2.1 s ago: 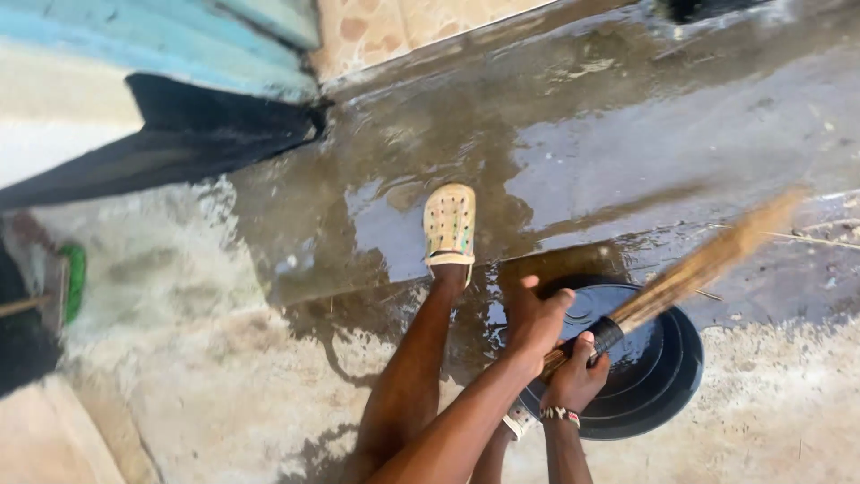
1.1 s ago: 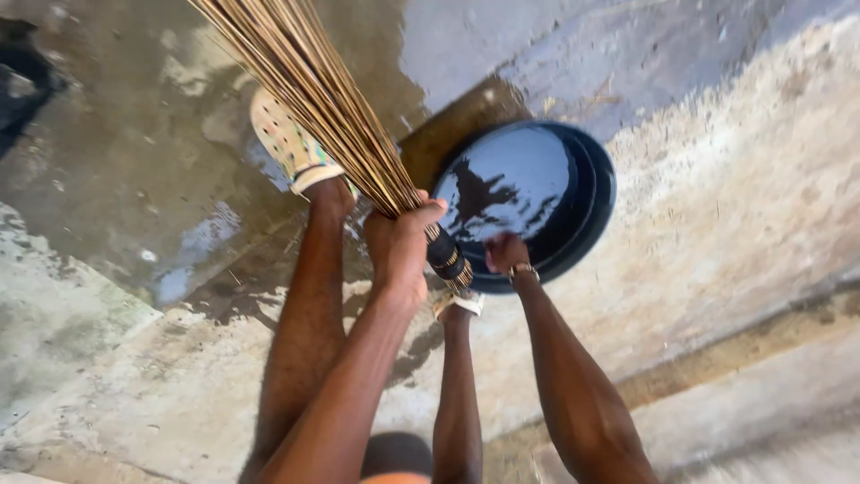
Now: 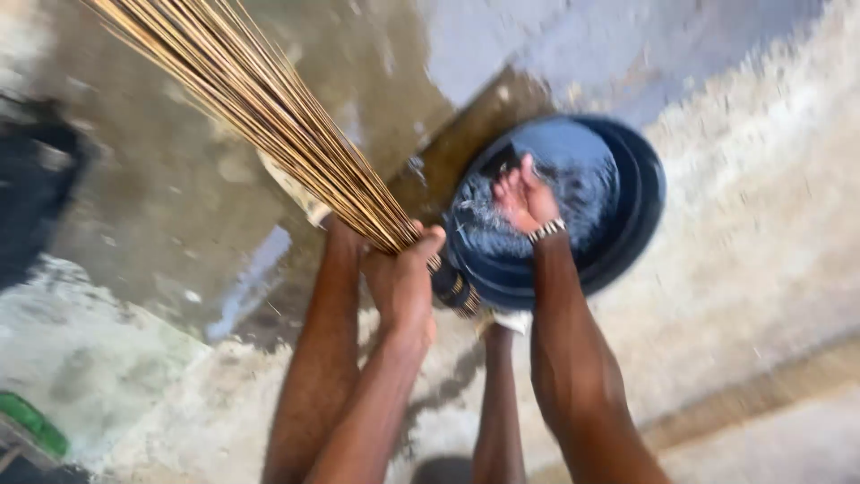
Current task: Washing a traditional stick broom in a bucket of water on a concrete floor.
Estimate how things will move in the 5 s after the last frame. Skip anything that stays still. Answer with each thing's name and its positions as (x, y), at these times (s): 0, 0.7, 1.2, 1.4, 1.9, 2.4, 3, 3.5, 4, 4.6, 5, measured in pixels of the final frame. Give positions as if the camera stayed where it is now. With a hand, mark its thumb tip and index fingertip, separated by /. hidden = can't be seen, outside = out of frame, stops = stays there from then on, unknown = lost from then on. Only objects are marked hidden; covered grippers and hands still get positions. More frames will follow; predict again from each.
stick broom with black binding: (306, 145) (266, 130) (288, 113) (284, 118) (275, 117) (326, 87) (414, 65) (506, 59) (421, 9) outside (512, 11)
left hand: (435, 222)/(418, 214) (419, 204)/(400, 200) (434, 204)/(415, 195) (432, 208)/(414, 199) (409, 194)/(388, 187) (414, 217)/(371, 199) (392, 215)/(380, 209) (383, 218)/(378, 212) stops
right hand: (526, 150)/(515, 164) (529, 173)/(523, 167) (545, 158)/(523, 171) (478, 92)/(468, 101) (414, 197)/(409, 177) (387, 176)/(400, 185) (376, 158)/(406, 172) (430, 111)/(446, 143) (381, 80)/(415, 96) (407, 48)/(448, 48) (444, 67)/(471, 81)

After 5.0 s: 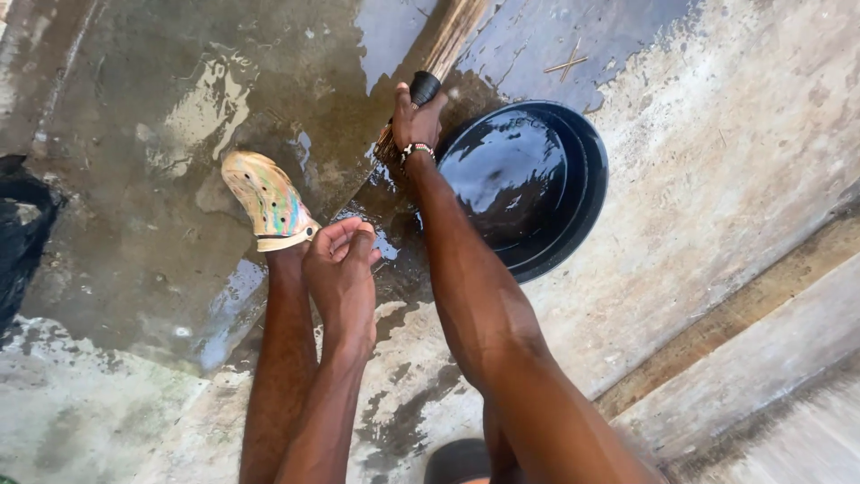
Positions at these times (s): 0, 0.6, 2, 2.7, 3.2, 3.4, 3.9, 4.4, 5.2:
stick broom with black binding: (457, 27) (434, 30) (525, 20) outside outside (505, 2) (289, 132) (439, 140) (534, 114)
left hand: (368, 230)/(361, 224) (366, 232)/(360, 227) (342, 231)/(336, 226) (355, 218)/(350, 213) (356, 217)/(353, 213) (354, 218)/(352, 212) (322, 224)/(320, 220) (315, 219)/(311, 216) (325, 256)/(317, 248)
right hand: (401, 85)/(428, 95) (382, 92)/(409, 100) (443, 59)/(460, 87) (408, 65)/(436, 68) (403, 42)/(435, 35) (432, 71)/(456, 83) (351, 260)/(378, 212) (377, 242)/(411, 231) (457, 175)/(472, 183)

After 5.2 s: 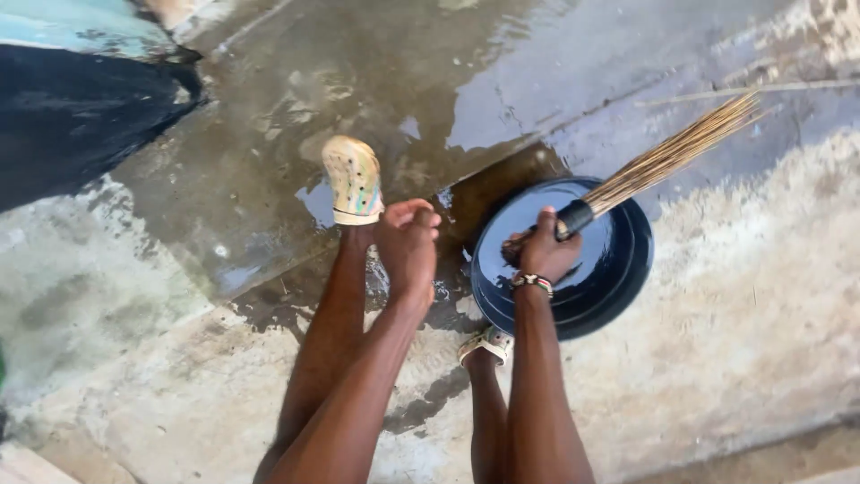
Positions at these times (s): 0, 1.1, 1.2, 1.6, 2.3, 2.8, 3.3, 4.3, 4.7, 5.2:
stick broom with black binding: (632, 177) (508, 136) (457, 153) (442, 213) (453, 72) (449, 96) (342, 210) (299, 258) (349, 160) (319, 291)
left hand: (433, 206)/(428, 199) (451, 234)/(451, 231) (453, 233)/(452, 231) (431, 245)/(431, 245) (363, 252)/(357, 254) (340, 259)/(337, 262) (342, 270)/(343, 275) (326, 300)/(328, 302) (294, 321)/(301, 322) (328, 307)/(325, 308)
right hand: (548, 202)/(554, 216) (509, 252)/(532, 220) (503, 260)/(517, 232) (522, 293)/(520, 249) (422, 163)/(439, 163) (440, 183)/(455, 171) (421, 246)/(419, 230) (383, 253)/(381, 246) (397, 248)/(402, 223) (398, 298)/(387, 280)

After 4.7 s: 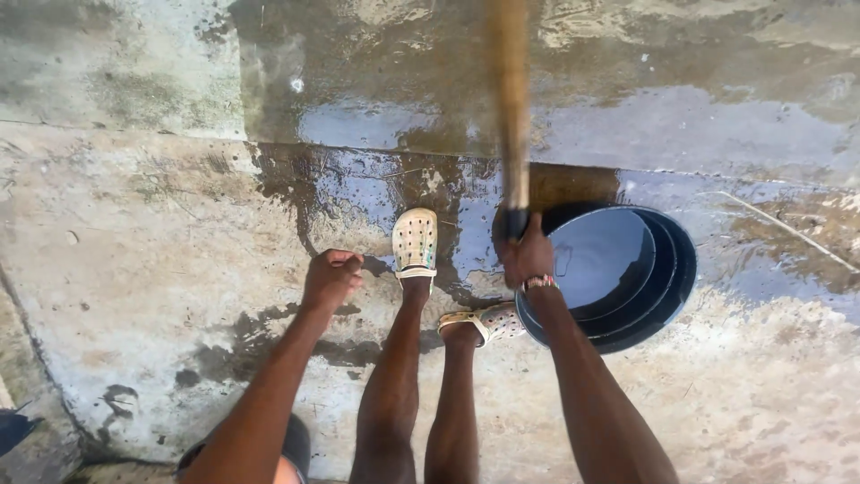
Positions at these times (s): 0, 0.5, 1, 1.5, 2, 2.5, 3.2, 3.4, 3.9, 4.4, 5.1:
stick broom with black binding: (515, 134) (400, 240) (526, 229) (602, 366) (520, 211) (604, 169) (562, 131) (564, 114) (568, 27) (662, 30) (775, 1)
black plastic basin: (605, 278) (605, 278) (605, 278) (605, 278) (605, 278) (618, 281) (697, 239) (735, 187) (740, 67) (857, 121) (857, 121)
left hand: (365, 258)/(364, 261) (424, 273)/(410, 267) (470, 312)/(461, 304) (593, 443)/(560, 430) (522, 321)/(510, 319) (565, 227)/(555, 223) (572, 214)/(556, 209) (593, 182)/(576, 181) (597, 101)/(575, 105) (723, 188)/(709, 180) (785, 129)/(767, 118)
right hand: (502, 247)/(521, 228) (479, 296)/(475, 271) (472, 398)/(496, 366) outside/(524, 478) (587, 385)/(577, 389) (636, 334)/(654, 336) (748, 264)/(770, 251) (787, 206)/(811, 187) (810, 90)/(841, 52) (672, 176)/(681, 168) (699, 163)/(688, 163)

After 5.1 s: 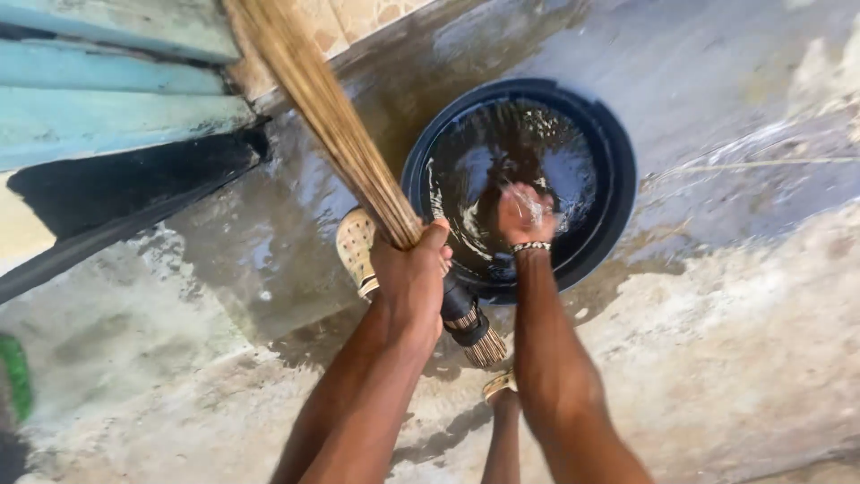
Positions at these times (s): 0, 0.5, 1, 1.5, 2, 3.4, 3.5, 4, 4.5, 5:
stick broom with black binding: (360, 168) (335, 145) (344, 152) (317, 160) (325, 148) (316, 134) (317, 130) (355, 122) (333, 134) (332, 138)
left hand: (447, 224)/(431, 223) (437, 216)/(414, 214) (437, 219)/(420, 221) (423, 223)/(411, 222) (427, 218)/(418, 221) (432, 211)/(417, 210) (432, 210)/(417, 210) (443, 211)/(433, 215) stops
right hand: (539, 187)/(531, 191) (569, 65)/(561, 51) (546, 142)/(534, 142) (529, 77)/(518, 72) (547, 63)/(537, 58) outside (529, 68)/(532, 52) (483, 235)/(469, 238) (531, 134)/(502, 138) (529, 111)/(520, 91)

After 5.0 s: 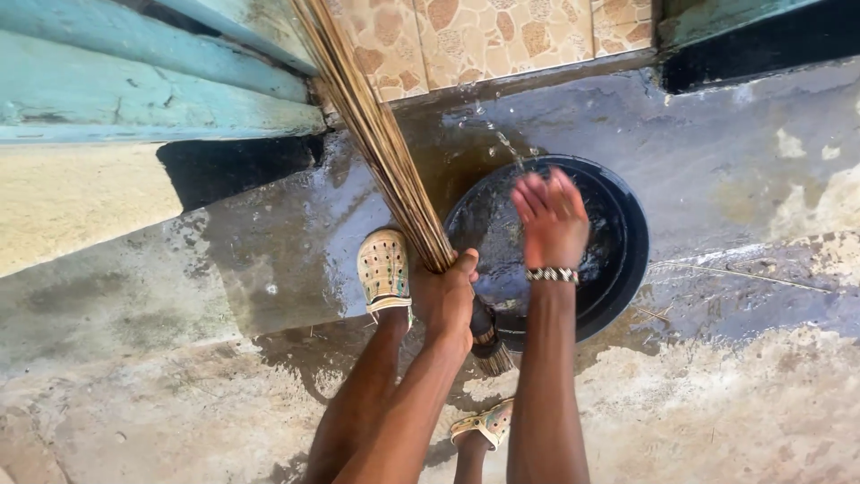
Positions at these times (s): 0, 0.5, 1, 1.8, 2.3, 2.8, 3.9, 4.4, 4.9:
stick broom with black binding: (396, 175) (400, 169) (402, 157) (413, 143) (426, 155) (411, 148) (425, 161) (426, 167) (438, 164)
left hand: (474, 254)/(461, 255) (475, 248)/(464, 251) (482, 254)/(471, 257) (492, 249)/(478, 251) (500, 259)/(489, 262) (489, 256)/(477, 261) (494, 254)/(480, 254) (493, 258)/(480, 256) (498, 259)/(485, 255)
right hand: (557, 189)/(551, 173) (550, 230)/(544, 221) (611, 121)/(606, 121) (793, 25)/outside (579, 216)/(576, 220) (596, 174)/(594, 176) (518, 250)/(508, 251) (549, 256)/(559, 247) (602, 249)/(569, 220)

